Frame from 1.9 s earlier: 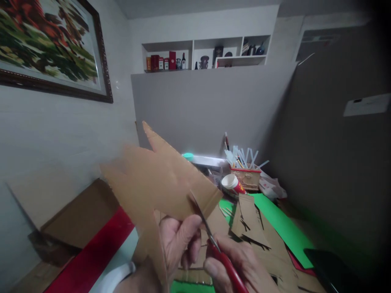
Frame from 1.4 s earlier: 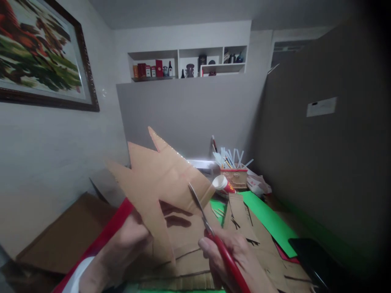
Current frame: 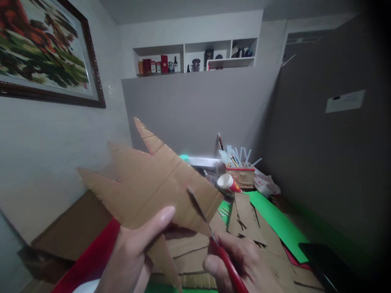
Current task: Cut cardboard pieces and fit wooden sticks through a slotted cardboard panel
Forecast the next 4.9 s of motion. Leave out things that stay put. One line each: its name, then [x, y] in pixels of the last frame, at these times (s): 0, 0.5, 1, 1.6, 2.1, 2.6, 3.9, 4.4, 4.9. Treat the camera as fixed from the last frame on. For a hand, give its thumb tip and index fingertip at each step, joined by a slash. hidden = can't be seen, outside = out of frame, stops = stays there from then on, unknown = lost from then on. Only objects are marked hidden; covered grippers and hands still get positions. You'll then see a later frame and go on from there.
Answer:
zigzag-cut cardboard piece: [153, 189] [152, 189] [154, 188] [159, 193] [164, 198] [163, 199] [166, 200] [138, 176] [140, 192]
red-handled scissors: [214, 239] [218, 244] [221, 246] [220, 245] [225, 248] [225, 249] [229, 252] [239, 227] [247, 205]
left hand: [173, 208]/[163, 185] [177, 210]/[171, 189] [176, 212]/[173, 192] [178, 219]/[168, 190] [184, 222]/[177, 194] [187, 223]/[178, 197] [191, 217]/[180, 196] [148, 189]/[142, 168] [136, 209]/[144, 180]
right hand: [200, 255]/[215, 274] [203, 272]/[214, 271] [212, 270]/[211, 268] [200, 262]/[213, 273] [195, 260]/[195, 258] [193, 270]/[198, 262] [191, 274]/[194, 252] unknown

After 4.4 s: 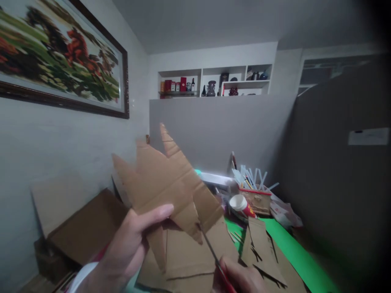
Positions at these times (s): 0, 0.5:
zigzag-cut cardboard piece: [164, 187] [167, 203]
red-handled scissors: [255, 251] [263, 230]
left hand: [174, 200]/[165, 180] [166, 218]/[169, 192]

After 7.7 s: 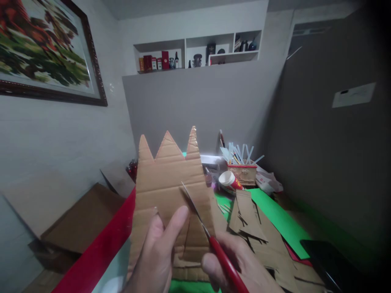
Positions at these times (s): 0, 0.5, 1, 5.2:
zigzag-cut cardboard piece: [170, 202] [171, 206] [172, 203] outside
red-handled scissors: [209, 236] [210, 238] [210, 235] [269, 262]
left hand: [187, 209]/[174, 186] [190, 211]/[185, 195] [188, 203]/[192, 218] unknown
right hand: [196, 259]/[204, 267] [190, 255]/[215, 273] [193, 258]/[194, 252] [226, 268]/[220, 275]

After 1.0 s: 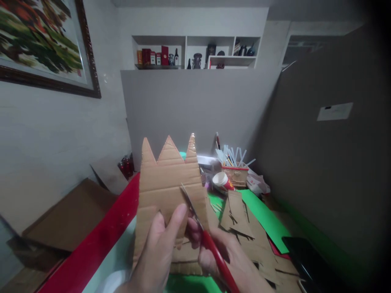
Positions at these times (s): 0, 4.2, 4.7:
zigzag-cut cardboard piece: [170, 202] outside outside
red-handled scissors: [203, 231] [254, 255] [254, 255]
right hand: [191, 253]/[190, 247] [218, 261]/[212, 267] outside

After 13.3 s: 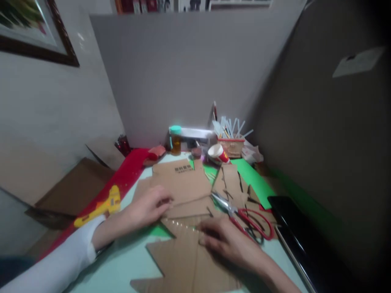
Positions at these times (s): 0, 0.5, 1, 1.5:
zigzag-cut cardboard piece: [186, 260] [192, 285] [190, 285] [190, 288]
left hand: [172, 206]/[174, 206] [186, 248]/[183, 248] [187, 251]/[177, 251] [183, 251]/[177, 247]
right hand: [200, 239]/[203, 246] [206, 249]/[203, 246] [205, 252]/[207, 249] [205, 255]/[208, 251]

